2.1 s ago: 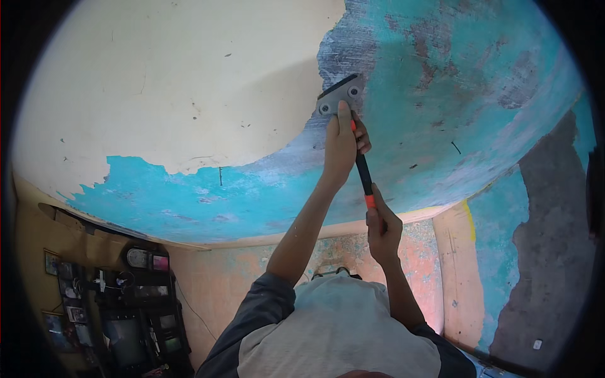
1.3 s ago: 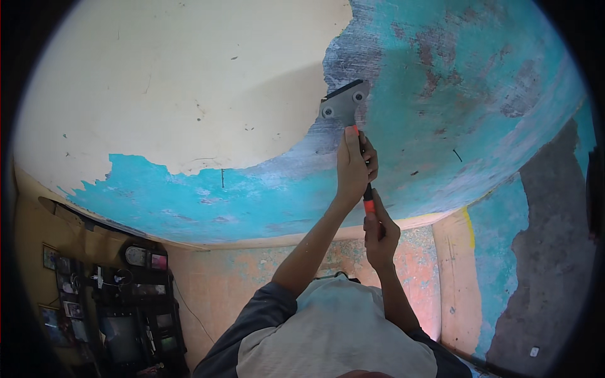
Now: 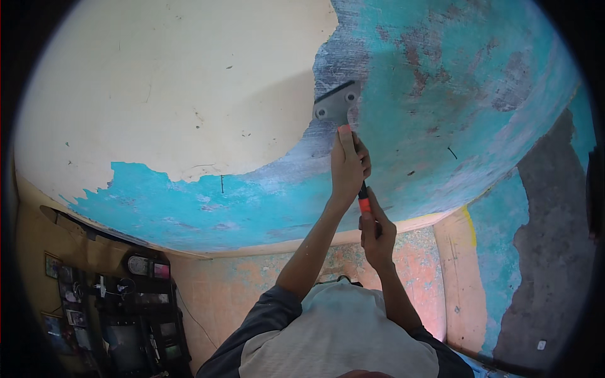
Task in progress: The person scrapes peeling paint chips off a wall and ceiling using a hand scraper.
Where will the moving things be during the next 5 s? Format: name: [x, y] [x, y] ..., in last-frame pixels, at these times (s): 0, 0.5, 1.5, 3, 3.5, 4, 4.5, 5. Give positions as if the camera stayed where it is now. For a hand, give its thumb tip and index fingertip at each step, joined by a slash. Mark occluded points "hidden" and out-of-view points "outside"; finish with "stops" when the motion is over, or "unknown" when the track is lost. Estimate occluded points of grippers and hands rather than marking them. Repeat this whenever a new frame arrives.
paint scraper with black and orange handle: [354, 150] [354, 154] [351, 134] [342, 147] [353, 166] [347, 168] [341, 174] [354, 169]
left hand: [343, 128]/[356, 145] [342, 129]/[355, 149] [339, 100]/[354, 123] [333, 122]/[346, 143] [343, 143]/[354, 162] [340, 147]/[348, 163] [325, 151]/[339, 163] [334, 146]/[350, 159]
right hand: [366, 213]/[369, 192] [364, 213]/[367, 191] [367, 200]/[371, 175] [353, 207]/[357, 186] [361, 218]/[366, 198] [356, 221]/[359, 202] [365, 221]/[365, 202] [385, 215]/[386, 193]

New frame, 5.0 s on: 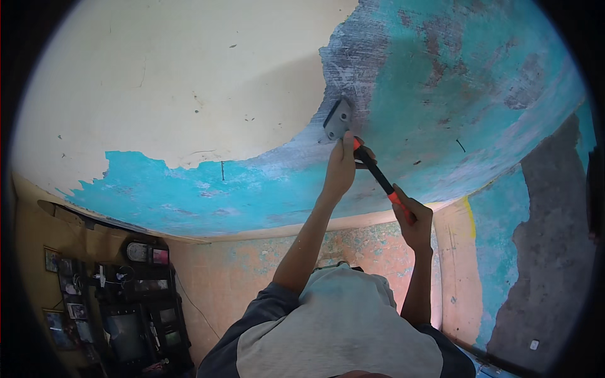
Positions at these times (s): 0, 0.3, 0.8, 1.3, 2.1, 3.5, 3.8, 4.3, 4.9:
paint scraper with black and orange handle: [365, 157] [361, 152] [369, 151] [367, 158] [371, 160] [359, 157] [369, 159] [367, 160] [352, 164]
left hand: [345, 132]/[361, 146] [343, 125]/[359, 140] [347, 124]/[362, 138] [345, 131]/[361, 146] [348, 133]/[365, 148] [336, 130]/[354, 143] [339, 132]/[357, 145] [338, 133]/[356, 145] [328, 139]/[344, 149]
right hand: [394, 206]/[396, 184] [393, 202]/[395, 181] [400, 198]/[405, 179] [396, 199]/[400, 181] [401, 203]/[405, 185] [400, 195]/[402, 178] [407, 197]/[410, 181] [405, 196]/[407, 180] [389, 200]/[392, 183]

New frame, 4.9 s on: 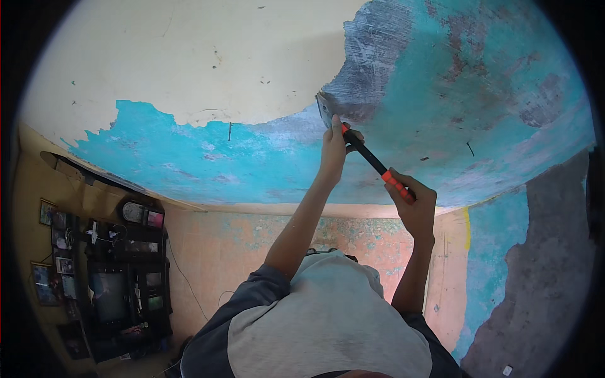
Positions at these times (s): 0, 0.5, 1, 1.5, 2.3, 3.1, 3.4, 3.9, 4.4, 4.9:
paint scraper with black and orange handle: [358, 145] [364, 144] [369, 150] [351, 147] [353, 149] [342, 148] [341, 149] [328, 148] stops
left hand: [337, 117]/[352, 129] [345, 116]/[360, 130] [345, 120]/[360, 136] [333, 119]/[345, 135] [337, 122]/[349, 137] [325, 120]/[338, 134] [323, 123]/[336, 136] [312, 122]/[323, 134] [318, 122]/[329, 139] [319, 123]/[329, 138]
right hand: [390, 185]/[395, 169] [396, 188]/[401, 174] [400, 192]/[404, 179] [384, 188]/[388, 175] [384, 194]/[389, 181] [375, 190]/[379, 177] [373, 189]/[377, 176] [360, 187]/[364, 173] [356, 194]/[360, 181] [353, 196]/[357, 183]

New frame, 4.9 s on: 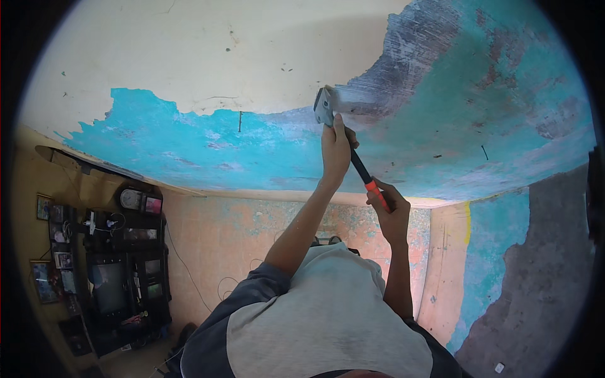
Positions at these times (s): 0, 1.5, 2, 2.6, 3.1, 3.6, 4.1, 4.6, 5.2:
paint scraper with black and orange handle: [349, 146] [343, 154] [337, 155] [334, 155] [329, 145] [328, 158] [334, 159] [326, 159] [332, 161]
left hand: [339, 116]/[348, 132] [337, 126]/[339, 136] [325, 132]/[334, 143] [326, 128]/[333, 143] [320, 119]/[329, 136] [313, 133]/[327, 144] [315, 131]/[327, 145] [308, 129]/[320, 145] [317, 130]/[328, 145]
right hand: [371, 195]/[374, 181] [359, 191]/[359, 185] [353, 198]/[352, 185] [340, 195]/[338, 201] [335, 195]/[337, 201] [350, 205]/[351, 186] stops

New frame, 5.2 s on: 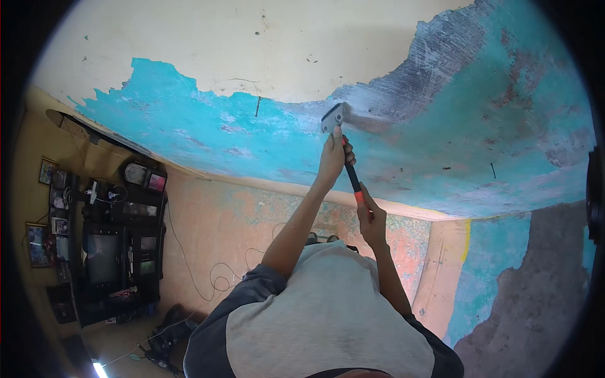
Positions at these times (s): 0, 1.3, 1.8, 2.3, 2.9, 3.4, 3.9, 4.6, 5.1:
paint scraper with black and orange handle: [346, 157] [341, 153] [338, 151] [336, 151] [342, 156] [336, 152] [331, 150] [334, 157] [329, 156]
left hand: [335, 125]/[344, 141] [329, 121]/[339, 138] [326, 121]/[336, 138] [323, 119]/[332, 136] [327, 122]/[337, 140] [322, 119]/[333, 137] [319, 118]/[327, 136] [323, 124]/[330, 141] [321, 123]/[327, 140]
right hand: [359, 201]/[362, 183] [357, 196]/[361, 178] [357, 196]/[360, 179] [354, 194]/[357, 176] [357, 198]/[361, 180] [353, 193]/[357, 174] [346, 193]/[348, 174] [344, 196]/[348, 179] [337, 194]/[335, 196]

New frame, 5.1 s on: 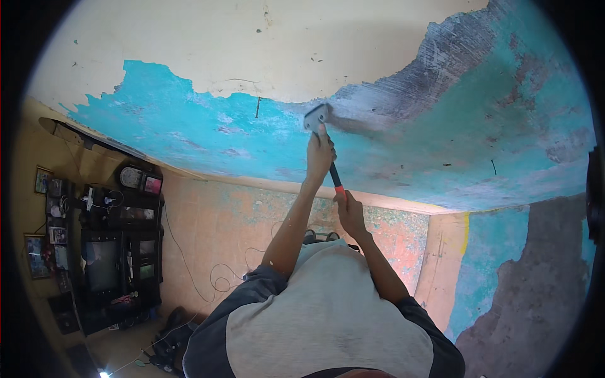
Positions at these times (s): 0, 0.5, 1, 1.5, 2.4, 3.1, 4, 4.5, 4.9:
paint scraper with black and orange handle: [329, 157] [318, 151] [315, 140] [321, 152] [326, 154] [324, 158] [323, 152] stops
left hand: [321, 123]/[326, 140] [323, 123]/[319, 131] [322, 111]/[319, 124] [326, 122]/[324, 136] [330, 123]/[326, 135] [323, 124]/[322, 141] stops
right hand: [339, 194]/[336, 196] [318, 184]/[311, 195] [317, 178]/[313, 185] [323, 188]/[319, 195] [328, 187]/[323, 196] [329, 189]/[330, 196] stops

